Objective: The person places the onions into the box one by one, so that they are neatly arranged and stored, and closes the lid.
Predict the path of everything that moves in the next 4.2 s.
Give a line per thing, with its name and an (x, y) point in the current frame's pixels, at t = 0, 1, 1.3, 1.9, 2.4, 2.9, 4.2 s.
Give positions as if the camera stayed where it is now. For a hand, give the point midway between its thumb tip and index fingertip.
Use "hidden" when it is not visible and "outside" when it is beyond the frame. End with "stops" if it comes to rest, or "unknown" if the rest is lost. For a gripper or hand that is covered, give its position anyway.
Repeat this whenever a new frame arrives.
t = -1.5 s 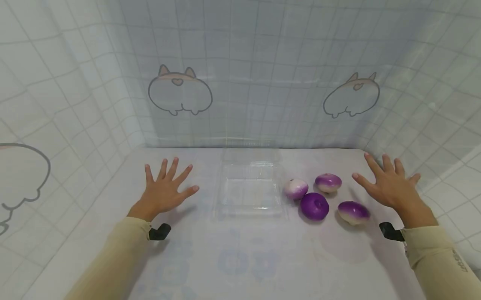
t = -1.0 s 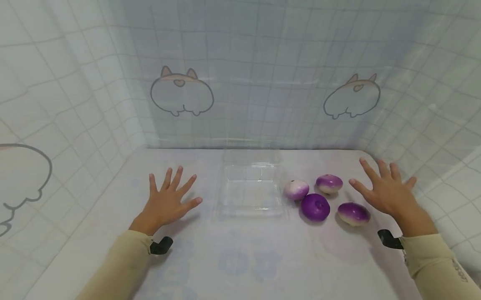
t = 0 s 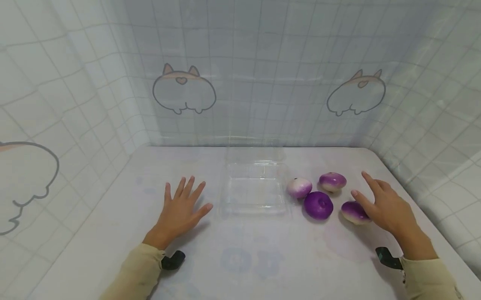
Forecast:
purple and cream onion: (356, 212) (356, 212) (355, 213) (353, 213) (353, 210) (355, 203) (342, 169)
left hand: (200, 196) (210, 193) (212, 195) (212, 192) (212, 189) (217, 187) (218, 188)
right hand: (354, 184) (350, 202) (349, 203) (347, 203) (349, 201) (358, 197) (344, 162)

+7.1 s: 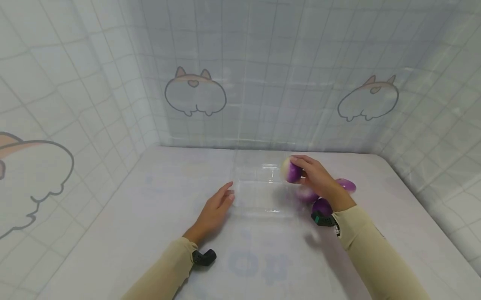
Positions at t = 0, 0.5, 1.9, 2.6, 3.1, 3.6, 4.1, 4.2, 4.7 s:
purple and cream onion: (292, 170) (280, 171) (259, 174) (252, 181) (249, 182) stops
right hand: (285, 159) (274, 161) (254, 168) (245, 174) stops

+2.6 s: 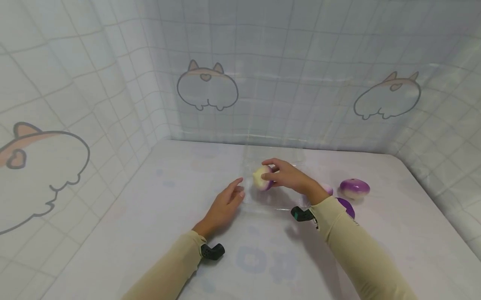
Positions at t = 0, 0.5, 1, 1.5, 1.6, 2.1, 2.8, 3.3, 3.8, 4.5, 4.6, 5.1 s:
right hand: (256, 171) (253, 174) (253, 174) (253, 174) (253, 174) (256, 175) (263, 174) (283, 170) (311, 168) (342, 185) (344, 187) (342, 197)

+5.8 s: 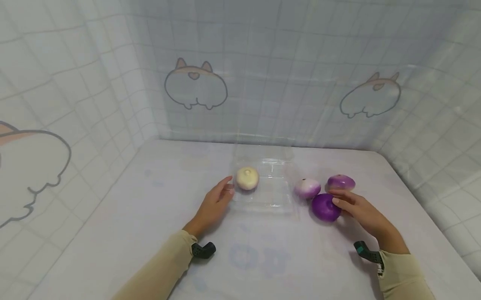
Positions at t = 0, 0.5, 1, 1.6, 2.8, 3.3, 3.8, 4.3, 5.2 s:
solid dark purple onion: (326, 208) (326, 207) (323, 210) (323, 210) (330, 204) (330, 196) (328, 193) (326, 194) (316, 186)
right hand: (327, 198) (326, 199) (324, 199) (324, 201) (333, 194) (337, 190) (335, 188) (333, 188) (325, 178)

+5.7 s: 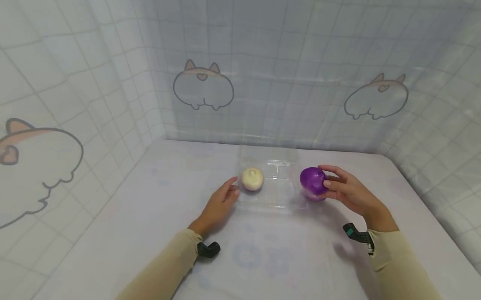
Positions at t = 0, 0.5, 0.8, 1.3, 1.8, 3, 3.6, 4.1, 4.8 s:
solid dark purple onion: (313, 181) (303, 179) (298, 178) (287, 176) (274, 183) (260, 183) (257, 188) stops
right hand: (317, 176) (305, 174) (298, 173) (286, 171) (271, 177) (256, 178) (252, 184) stops

